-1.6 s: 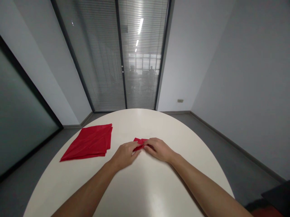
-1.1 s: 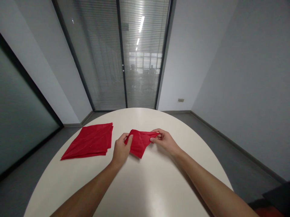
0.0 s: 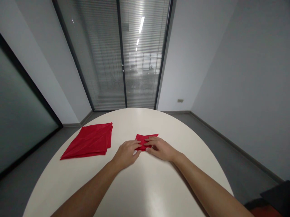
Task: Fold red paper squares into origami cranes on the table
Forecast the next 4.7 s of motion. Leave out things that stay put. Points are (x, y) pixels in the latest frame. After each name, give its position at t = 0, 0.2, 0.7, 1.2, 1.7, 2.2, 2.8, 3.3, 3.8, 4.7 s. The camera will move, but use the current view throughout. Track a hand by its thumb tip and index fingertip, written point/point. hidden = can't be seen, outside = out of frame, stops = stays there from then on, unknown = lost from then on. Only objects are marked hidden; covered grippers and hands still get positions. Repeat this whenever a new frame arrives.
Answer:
right hand: (146, 149)/(143, 146) (147, 147)/(144, 147) (148, 147)/(147, 149) (149, 144)/(145, 142) (149, 142)/(146, 139) (144, 149)/(140, 144) (145, 153)/(141, 140) (144, 153)/(140, 140) (146, 147)/(142, 142) (146, 149)/(145, 150)

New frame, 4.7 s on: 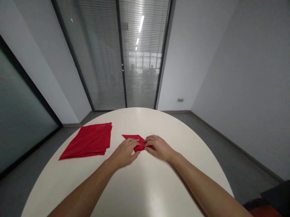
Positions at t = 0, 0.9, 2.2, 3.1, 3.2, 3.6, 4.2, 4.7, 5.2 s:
left hand: (139, 151)/(142, 145) (136, 144)/(138, 142) (135, 151)/(141, 140) (135, 147)/(141, 142) (135, 146)/(141, 142) (133, 146)/(140, 142) (138, 148)/(140, 142) (141, 152)/(140, 142) (140, 150)/(141, 140)
right hand: (145, 148)/(144, 149) (147, 144)/(147, 146) (142, 155)/(139, 140) (146, 149)/(142, 148) (146, 149)/(143, 147) (147, 148)/(144, 148) (147, 156)/(143, 157) (149, 150)/(143, 150) (145, 154)/(141, 137)

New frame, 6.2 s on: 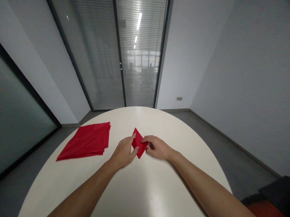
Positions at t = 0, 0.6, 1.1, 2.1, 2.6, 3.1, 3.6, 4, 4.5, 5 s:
folded red origami paper: (139, 143) (139, 142) (140, 143) (141, 147) (141, 144) (142, 143) (144, 147) (140, 145) (138, 147) (140, 148)
left hand: (137, 147)/(137, 134) (137, 146)/(137, 136) (135, 142)/(135, 140) (135, 141)/(137, 144) (132, 141)/(135, 140) (136, 143)/(135, 135) (137, 147)/(139, 139) (132, 142)/(134, 139) (131, 140)/(130, 140) (133, 139)/(135, 141)
right hand: (149, 149)/(141, 144) (149, 145)/(144, 145) (148, 139)/(146, 140) (146, 140)/(146, 140) (146, 144)/(144, 136) (148, 141)/(146, 136) (150, 141)/(150, 141) (148, 142)/(149, 144) (145, 145)/(146, 145) (146, 142)/(145, 140)

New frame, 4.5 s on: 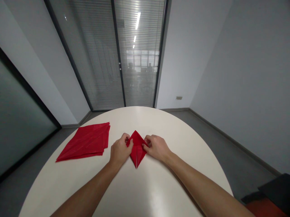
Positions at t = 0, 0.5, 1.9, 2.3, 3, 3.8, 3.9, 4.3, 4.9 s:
folded red origami paper: (137, 148) (140, 148) (138, 152) (136, 157) (139, 157) (139, 157) (139, 157) (140, 157) (142, 146)
left hand: (130, 140)/(130, 140) (132, 139)/(135, 141) (140, 147)/(138, 141) (135, 140)/(138, 136) (135, 138)/(134, 139) (134, 137)/(132, 140) (135, 137)/(133, 138) (134, 135)/(133, 138) (139, 148)/(142, 142)
right hand: (145, 145)/(146, 145) (146, 142)/(145, 141) (142, 145)/(143, 146) (140, 151)/(142, 150) (141, 149)/(142, 149) (140, 150)/(142, 151) (141, 150)/(142, 151) (141, 150)/(142, 151) (145, 142)/(148, 144)

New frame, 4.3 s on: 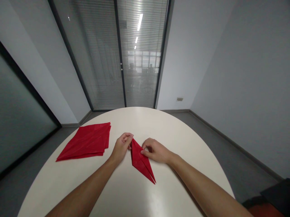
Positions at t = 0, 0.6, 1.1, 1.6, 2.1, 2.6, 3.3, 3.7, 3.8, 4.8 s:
folded red origami paper: (140, 159) (143, 147) (143, 148) (142, 146) (142, 145) (141, 146) (140, 146) (142, 149) (142, 148) (144, 147)
left hand: (135, 136)/(134, 139) (140, 149)/(143, 143) (141, 153)/(144, 150) (140, 154)/(144, 148) (138, 147)/(141, 147) (136, 145)/(137, 146) (139, 148)/(140, 148) (140, 152)/(144, 148) (140, 151)/(144, 147) (135, 157)/(145, 149)
right hand: (142, 152)/(143, 152) (146, 143)/(149, 146) (145, 149)/(142, 142) (147, 153)/(144, 148) (147, 148)/(145, 150) (148, 147)/(149, 149) (149, 152)/(143, 154) (148, 149)/(142, 150) (147, 149)/(144, 151) (148, 146)/(148, 148)

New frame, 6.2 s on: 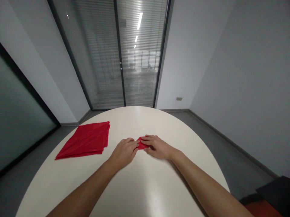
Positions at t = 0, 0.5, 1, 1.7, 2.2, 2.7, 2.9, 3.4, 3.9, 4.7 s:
folded red origami paper: (142, 143) (142, 144) (141, 143) (141, 142) (141, 139) (139, 143) (140, 141) (141, 139) (141, 139) (138, 136)
left hand: (137, 148)/(141, 146) (135, 147)/(140, 147) (131, 145)/(138, 142) (131, 142)/(134, 141) (130, 139)/(134, 136) (132, 142)/(133, 137) (134, 143)/(137, 141) (134, 144)/(137, 144) (133, 144)/(137, 143) (132, 147)/(139, 145)
right hand: (145, 149)/(138, 144) (149, 149)/(138, 143) (151, 146)/(138, 141) (148, 144)/(143, 141) (148, 136)/(147, 134) (144, 145)/(139, 140) (144, 146)/(138, 141) (145, 142)/(143, 143) (147, 140)/(146, 142) (144, 144)/(139, 140)

